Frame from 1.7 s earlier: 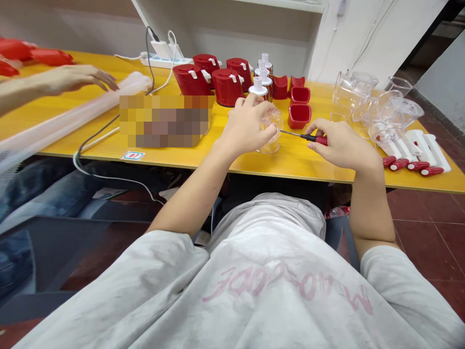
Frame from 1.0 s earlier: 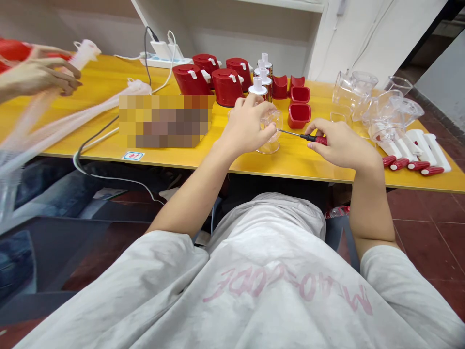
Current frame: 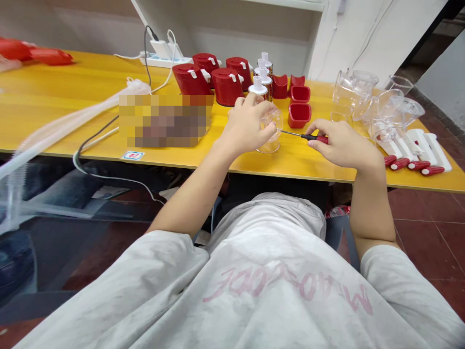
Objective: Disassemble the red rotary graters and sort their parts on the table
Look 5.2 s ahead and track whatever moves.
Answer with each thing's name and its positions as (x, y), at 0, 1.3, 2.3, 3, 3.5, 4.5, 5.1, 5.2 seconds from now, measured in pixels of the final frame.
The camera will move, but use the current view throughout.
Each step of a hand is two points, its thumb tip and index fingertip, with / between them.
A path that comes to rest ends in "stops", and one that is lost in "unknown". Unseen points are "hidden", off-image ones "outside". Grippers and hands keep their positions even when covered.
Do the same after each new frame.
right hand: (307, 144)/(303, 137) (305, 141)/(303, 135) (305, 140)/(303, 136) (308, 139)/(304, 136) (307, 139)/(304, 136) (308, 146)/(311, 151) (305, 143)/(307, 148) (307, 145)/(307, 143)

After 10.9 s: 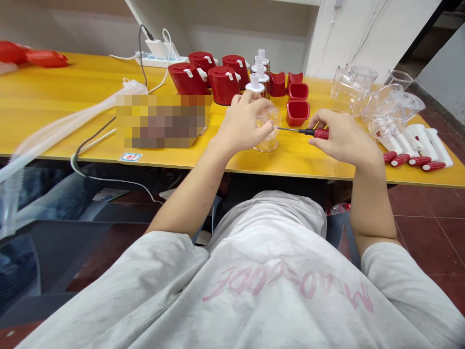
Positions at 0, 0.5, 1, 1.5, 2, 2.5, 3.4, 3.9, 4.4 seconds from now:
clear plastic grater housing: (266, 128) (266, 128) (265, 128) (265, 128) (266, 128) (266, 128) (265, 128) (266, 127) (256, 107)
red and black screwdriver: (309, 132) (308, 132) (307, 135) (308, 132) (308, 133) (307, 134) (305, 139) (320, 109) (301, 122)
left hand: (271, 126)/(275, 109) (272, 126)/(274, 110) (272, 126)/(274, 110) (272, 126)/(273, 111) (274, 125)/(275, 109) (273, 126)/(275, 109) (274, 126)/(275, 111) (273, 123)/(278, 110) (289, 132)/(297, 121)
right hand: (306, 142)/(306, 131) (309, 140)/(304, 133) (304, 139)/(299, 133) (303, 139)/(299, 129) (306, 145)/(300, 132) (302, 138)/(300, 132) (299, 146)/(302, 144) (302, 125)/(302, 120) (286, 134)/(290, 128)

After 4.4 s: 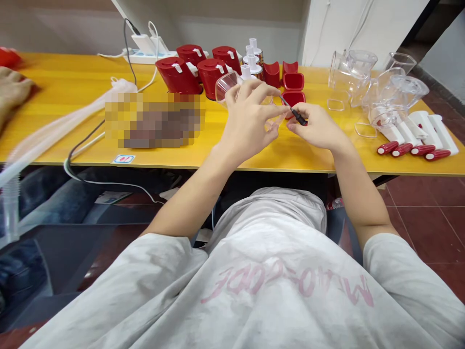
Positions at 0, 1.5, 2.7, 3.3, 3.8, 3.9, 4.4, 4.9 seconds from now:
clear plastic grater housing: (247, 101) (259, 120) (268, 123) (270, 121) (269, 120) (267, 120) (253, 114) (255, 118)
red and black screwdriver: (296, 114) (299, 109) (291, 114) (304, 97) (322, 127) (321, 123) (314, 124) (309, 128)
left hand: (284, 126)/(291, 114) (271, 119)/(273, 99) (281, 144)/(284, 105) (278, 145)/(285, 103) (278, 141)/(283, 102) (277, 143)/(282, 99) (263, 138)/(272, 80) (266, 144)/(279, 92)
right hand: (281, 128)/(285, 121) (286, 122)/(292, 119) (270, 120)/(282, 114) (283, 112)/(293, 108) (314, 141)/(316, 130) (316, 134)/(313, 128) (318, 129)/(302, 125) (305, 135)/(299, 132)

